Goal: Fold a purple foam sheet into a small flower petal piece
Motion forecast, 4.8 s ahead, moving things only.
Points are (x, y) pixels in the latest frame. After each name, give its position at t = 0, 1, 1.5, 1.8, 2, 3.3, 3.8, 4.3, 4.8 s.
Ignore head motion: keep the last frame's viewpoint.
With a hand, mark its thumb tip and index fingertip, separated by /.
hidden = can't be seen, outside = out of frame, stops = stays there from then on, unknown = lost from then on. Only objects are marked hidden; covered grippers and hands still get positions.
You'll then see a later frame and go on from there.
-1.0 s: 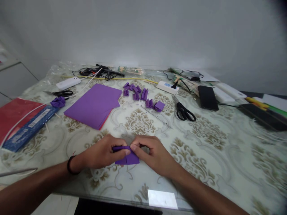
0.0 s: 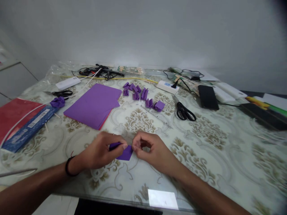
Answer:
small folded purple sheet: (123, 152) (126, 149) (126, 149) (124, 157) (123, 154) (127, 142) (127, 145) (128, 132) (125, 135)
left hand: (126, 145)/(125, 152) (126, 149)/(112, 151) (128, 149)/(113, 151) (128, 147)/(114, 155) (126, 142)/(111, 151) (126, 140)/(115, 149) (127, 144)/(120, 150) (120, 135)/(127, 131) (123, 135)/(122, 121)
right hand: (132, 148)/(135, 150) (131, 141)/(133, 145) (129, 143)/(134, 147) (128, 149)/(134, 153) (131, 146)/(136, 151) (133, 139)/(139, 148) (131, 142)/(131, 140) (135, 139)/(132, 136) (131, 145)/(128, 143)

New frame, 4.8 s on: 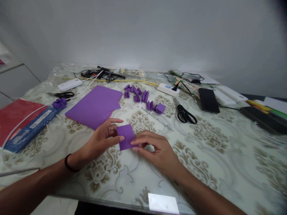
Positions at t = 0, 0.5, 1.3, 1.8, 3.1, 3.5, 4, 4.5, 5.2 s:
small folded purple sheet: (126, 137) (126, 140) (130, 137) (130, 137) (131, 139) (129, 136) (129, 142) (125, 146) (126, 147)
left hand: (125, 137)/(123, 123) (127, 143)/(129, 128) (129, 146)/(133, 142) (127, 141)/(127, 144) (128, 143)/(122, 137) (126, 140)/(120, 127) (131, 148)/(129, 143) (130, 149)/(130, 154) (131, 149)/(132, 153)
right hand: (132, 147)/(130, 145) (130, 150)/(129, 148) (136, 140)/(137, 144) (135, 140)/(139, 146) (136, 140)/(142, 146) (133, 140)/(135, 138) (134, 142)/(141, 153) (132, 147)/(138, 155) (133, 147)/(139, 156)

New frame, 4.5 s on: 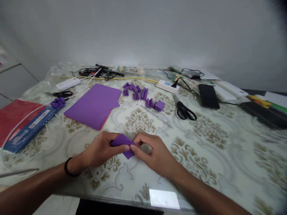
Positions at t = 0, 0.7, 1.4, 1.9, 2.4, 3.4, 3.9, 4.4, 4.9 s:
small folded purple sheet: (124, 145) (124, 145) (125, 144) (124, 144) (121, 152) (120, 150) (123, 143) (126, 146) (125, 146)
left hand: (129, 147)/(129, 152) (130, 147)/(131, 151) (128, 145)/(130, 146) (127, 143)/(121, 155) (129, 154)/(131, 154) (131, 151)/(128, 154) (129, 147)/(130, 139) (130, 147)/(131, 139) (129, 149)/(129, 142)
right hand: (131, 145)/(137, 153) (132, 145)/(138, 154) (133, 145)/(137, 149) (131, 144)/(135, 148) (129, 156)/(131, 158) (128, 153)/(133, 159) (131, 143)/(135, 148) (131, 141)/(132, 146) (131, 143)/(132, 149)

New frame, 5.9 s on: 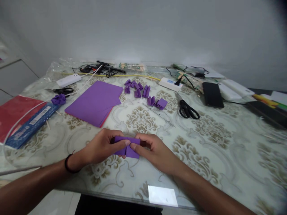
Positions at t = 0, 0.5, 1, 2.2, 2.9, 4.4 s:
small folded purple sheet: (127, 147) (128, 146) (127, 146) (127, 144) (129, 143) (129, 139)
left hand: (130, 142)/(122, 150) (131, 142)/(126, 149) (132, 143)/(126, 148) (133, 149)/(127, 149) (131, 153)/(127, 144) (131, 146)/(130, 149)
right hand: (129, 144)/(139, 152) (126, 150)/(131, 155) (126, 152)/(132, 158) (127, 148)/(129, 158) (133, 142)/(138, 149) (128, 144)/(136, 150)

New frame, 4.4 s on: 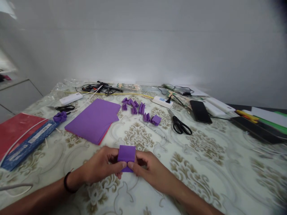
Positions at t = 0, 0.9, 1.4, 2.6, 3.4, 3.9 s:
small folded purple sheet: (127, 158) (128, 160) (127, 164) (130, 161) (127, 158) (127, 161)
left hand: (129, 165)/(129, 168) (128, 155)/(130, 149) (126, 153)/(129, 152) (127, 154)/(122, 153) (125, 151)/(116, 158) (127, 158)/(116, 161)
right hand: (127, 162)/(134, 170) (131, 153)/(133, 156) (130, 155)/(130, 155) (137, 156)/(130, 159) (135, 152)/(134, 146) (135, 156)/(138, 161)

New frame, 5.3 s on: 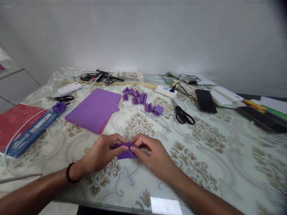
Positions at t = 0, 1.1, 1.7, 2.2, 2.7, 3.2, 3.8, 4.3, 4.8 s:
small folded purple sheet: (127, 150) (128, 152) (127, 152) (128, 153) (127, 154) (126, 151) (126, 150) (126, 151) (127, 144)
left hand: (128, 148)/(128, 148) (127, 148)/(129, 146) (128, 147)/(131, 143) (130, 149)/(131, 148) (129, 148)/(129, 149) (127, 146)/(126, 147) (126, 144)/(126, 144) (126, 145)/(126, 144) (125, 139)/(120, 147)
right hand: (131, 147)/(135, 152) (130, 145)/(135, 152) (130, 145)/(136, 155) (131, 147)/(134, 155) (130, 147)/(131, 151) (128, 148)/(134, 154) (127, 150)/(131, 157) (128, 150)/(130, 160) (131, 142)/(138, 151)

